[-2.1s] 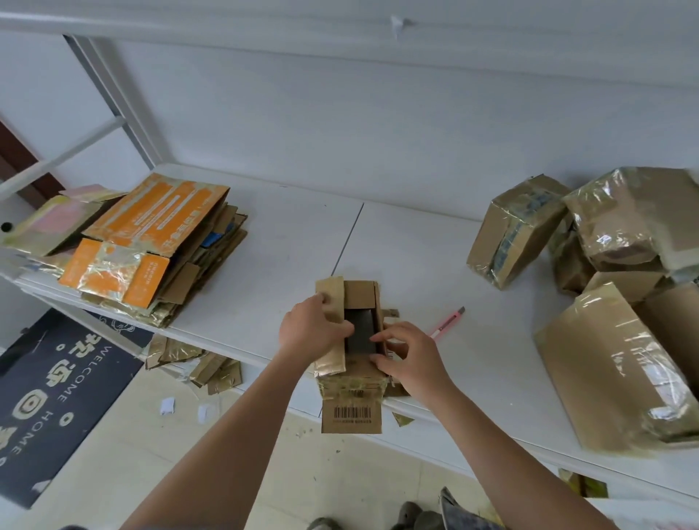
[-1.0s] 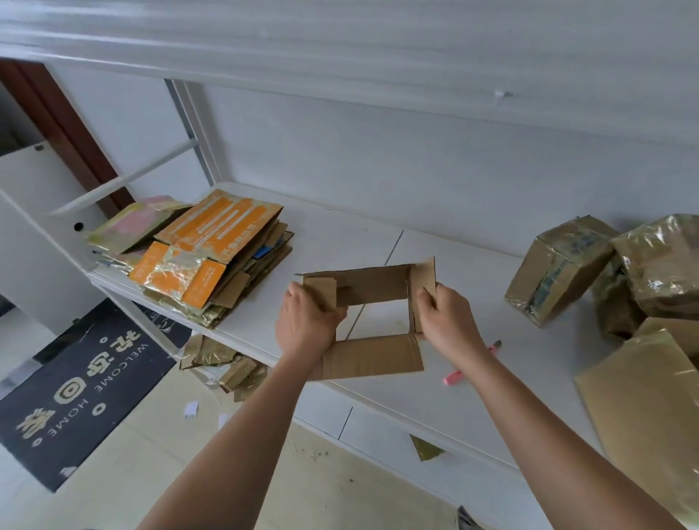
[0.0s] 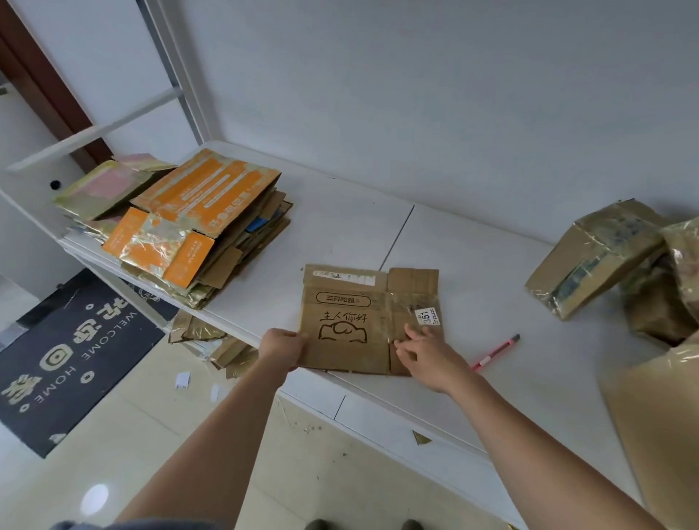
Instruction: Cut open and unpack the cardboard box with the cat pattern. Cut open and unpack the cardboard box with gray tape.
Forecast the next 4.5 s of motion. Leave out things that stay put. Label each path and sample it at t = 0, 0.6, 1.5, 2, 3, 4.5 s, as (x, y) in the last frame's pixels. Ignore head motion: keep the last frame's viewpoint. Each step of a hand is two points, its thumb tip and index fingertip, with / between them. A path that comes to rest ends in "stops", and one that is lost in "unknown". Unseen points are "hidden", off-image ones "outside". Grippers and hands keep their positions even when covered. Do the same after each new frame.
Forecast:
cardboard box with cat pattern: (369, 321) (334, 252) (53, 151) (50, 161) (64, 171) hidden
left hand: (304, 334)/(303, 340) (278, 275)/(269, 278) (81, 222)/(83, 226) (94, 208)/(80, 202) (112, 218)/(108, 198) (487, 284)/(494, 251)
right hand: (399, 348)/(391, 343) (416, 293)/(426, 276) (161, 175)/(188, 147) (142, 169)/(159, 158) (138, 186)/(158, 170) (604, 261)/(649, 225)

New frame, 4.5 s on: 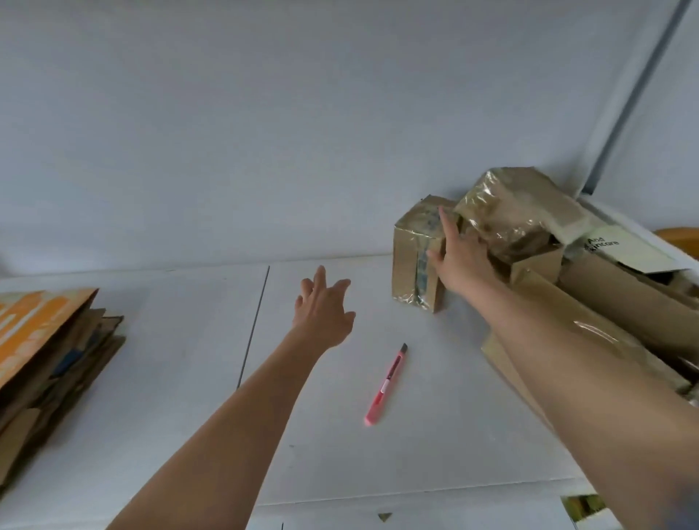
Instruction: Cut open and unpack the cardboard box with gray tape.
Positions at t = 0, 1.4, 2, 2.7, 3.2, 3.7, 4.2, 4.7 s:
cardboard box with gray tape: (422, 254) (253, 395) (342, 397) (346, 406) (335, 416) (343, 419) (343, 419) (360, 393)
pink utility knife: (386, 384) (384, 383) (403, 298) (357, 333) (337, 349) (339, 362) (384, 385) (499, 350)
left hand: (351, 310)/(344, 276) (251, 359)/(247, 371) (308, 368)/(310, 394) (314, 389)/(305, 402) (316, 399)/(316, 401) (318, 396)/(318, 406) (314, 405)/(318, 414) (332, 398)/(279, 386)
right hand: (430, 249)/(443, 209) (398, 392)/(385, 380) (381, 299)/(372, 298) (329, 335)/(338, 343) (319, 346)/(326, 352) (319, 360)/(332, 364) (355, 398)/(372, 401) (449, 346)/(461, 358)

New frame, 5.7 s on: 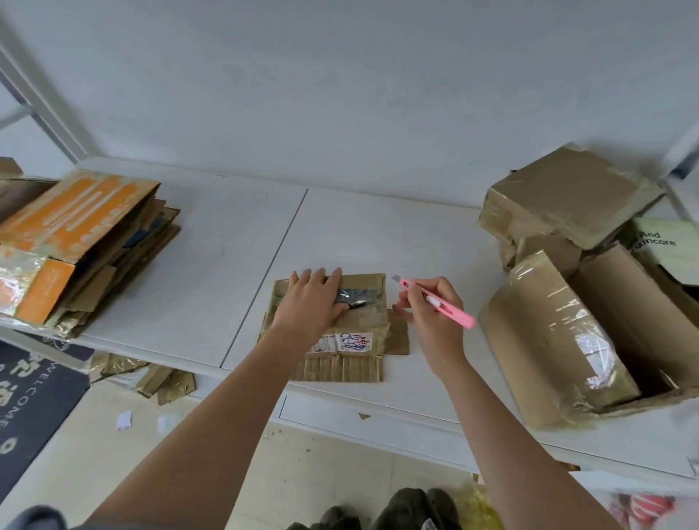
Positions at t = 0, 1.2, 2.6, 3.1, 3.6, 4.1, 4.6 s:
pink utility knife: (436, 303) (425, 306) (426, 324) (438, 330) (425, 341) (446, 325) (434, 333)
left hand: (346, 298)/(337, 264) (344, 291)/(340, 274) (345, 288)/(341, 271) (343, 287)/(341, 270) (346, 289)/(342, 272) (338, 278)/(331, 282) (339, 293)/(289, 242)
right hand: (411, 287)/(411, 292) (398, 286)/(408, 298) (397, 304)/(411, 313) (402, 308)/(419, 320) (401, 314)/(411, 323) (420, 301)/(426, 310) (416, 303)/(420, 310)

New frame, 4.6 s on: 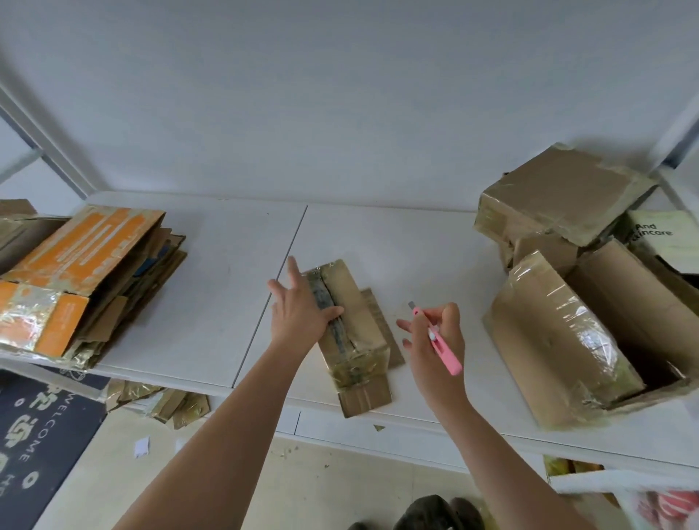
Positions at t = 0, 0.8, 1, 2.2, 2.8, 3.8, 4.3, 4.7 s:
cardboard box with gray tape: (347, 331) (330, 327) (327, 325) (325, 322) (325, 322) (324, 324) stops
pink utility knife: (437, 340) (425, 313) (425, 336) (405, 314) (406, 316) (423, 334) (418, 336) (425, 342)
left hand: (342, 306)/(292, 260) (346, 317)/(333, 270) (342, 309)/(333, 277) (335, 296)/(330, 281) (334, 295)/(330, 280) (334, 293)/(331, 284) (335, 296)/(333, 295) (335, 300)/(331, 304)
right hand: (418, 311)/(422, 318) (403, 289)/(408, 296) (400, 309)/(407, 318) (386, 292)/(391, 300) (387, 291)/(392, 302) (392, 318)/(400, 329) (388, 320)/(398, 329) (393, 327)/(406, 338)

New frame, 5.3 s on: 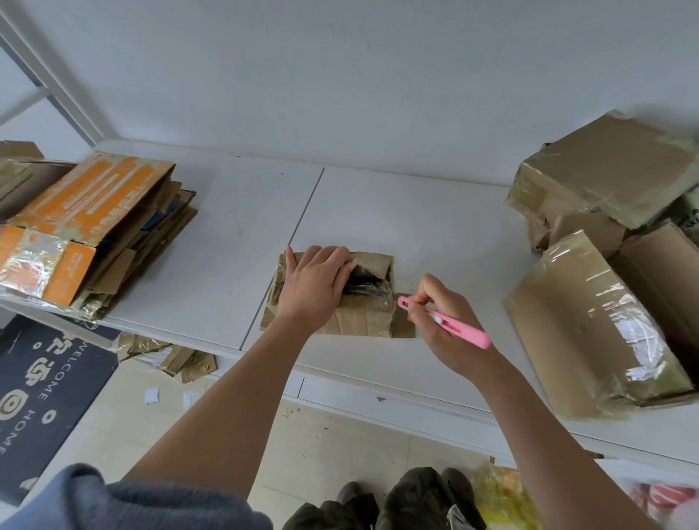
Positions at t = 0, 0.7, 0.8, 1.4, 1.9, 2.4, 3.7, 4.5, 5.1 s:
cardboard box with gray tape: (336, 294) (337, 293) (337, 292) (347, 299) (333, 314) (325, 315) (342, 311) (317, 325) (324, 283)
pink utility knife: (443, 321) (441, 336) (453, 336) (440, 341) (453, 324) stops
left hand: (349, 261)/(344, 272) (347, 260)/(345, 273) (348, 258)/(344, 271) (349, 279)/(337, 265) (321, 271)/(307, 294) (305, 274)/(295, 303) (310, 257)/(335, 246) (310, 290)/(320, 270) (290, 287)/(256, 236)
right hand: (411, 304)/(424, 311) (408, 309)/(419, 320) (412, 314)/(425, 329) (451, 319)/(444, 300) (344, 287)/(372, 254) (330, 287)/(368, 264) (387, 296)/(388, 253) (344, 288)/(355, 249) (383, 243)/(383, 267)

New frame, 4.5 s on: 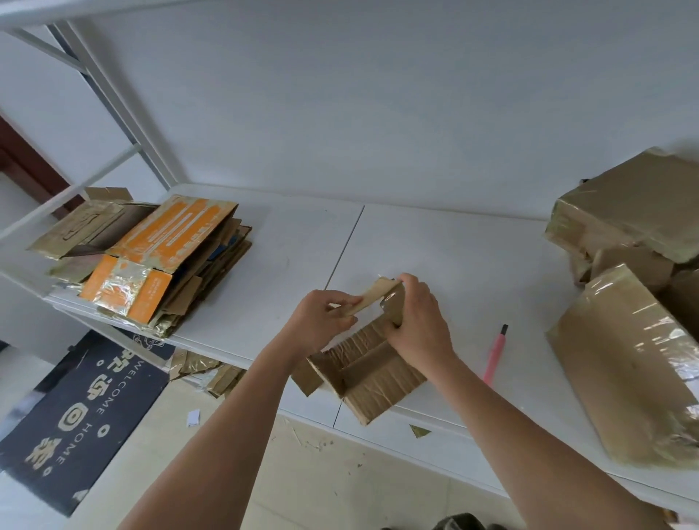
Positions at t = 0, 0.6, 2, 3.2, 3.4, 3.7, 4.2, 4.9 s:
cardboard box with gray tape: (360, 350) (368, 310) (350, 333) (308, 294) (265, 256) (207, 257) (158, 255) (134, 240)
left hand: (354, 316)/(364, 298) (336, 313)/(307, 266) (310, 363)/(290, 329) (251, 304)/(252, 312) (205, 293)/(208, 299) (154, 295)/(135, 302) (148, 278)/(140, 257) (154, 262)/(165, 237)
right hand: (386, 316)/(396, 280) (424, 274)/(424, 296) (359, 367)/(366, 315) (344, 313)/(364, 268) (304, 276)/(323, 229) (241, 269)/(249, 241) (183, 251)/(193, 235) (221, 249)/(233, 219)

